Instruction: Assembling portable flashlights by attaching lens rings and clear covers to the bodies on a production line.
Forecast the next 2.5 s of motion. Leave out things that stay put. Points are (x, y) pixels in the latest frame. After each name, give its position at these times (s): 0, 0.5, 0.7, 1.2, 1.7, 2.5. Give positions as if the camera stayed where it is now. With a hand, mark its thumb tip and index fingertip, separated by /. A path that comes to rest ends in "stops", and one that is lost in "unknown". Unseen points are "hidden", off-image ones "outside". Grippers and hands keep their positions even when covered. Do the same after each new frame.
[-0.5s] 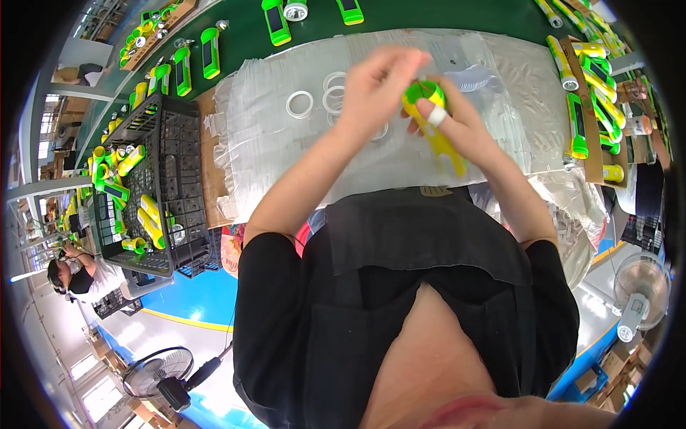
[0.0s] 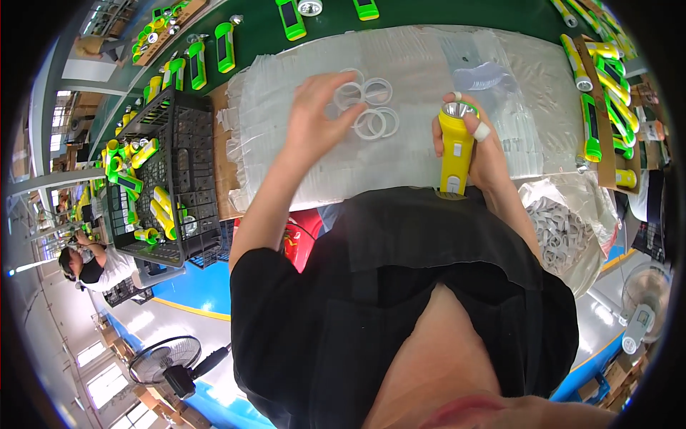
yellow and green flashlight: (456, 148) (427, 149) (428, 154) (420, 159) (416, 82) (422, 90)
white plastic lens ring: (308, 98) (308, 98) (308, 98) (308, 98) (306, 76) (420, 55)
clear round lens cover: (353, 92) (358, 102) (412, 114) (413, 84) (413, 60) hidden
left hand: (362, 108)/(357, 74) (370, 118)/(369, 83) (411, 126)/(423, 99) (405, 122)/(420, 106) (320, 91)/(308, 85) (416, 85)/(411, 65)
right hand: (465, 109)/(439, 95) (425, 121)/(401, 106) (421, 126)/(402, 110) (413, 120)/(393, 103) (408, 63)/(403, 45) (433, 66)/(422, 29)

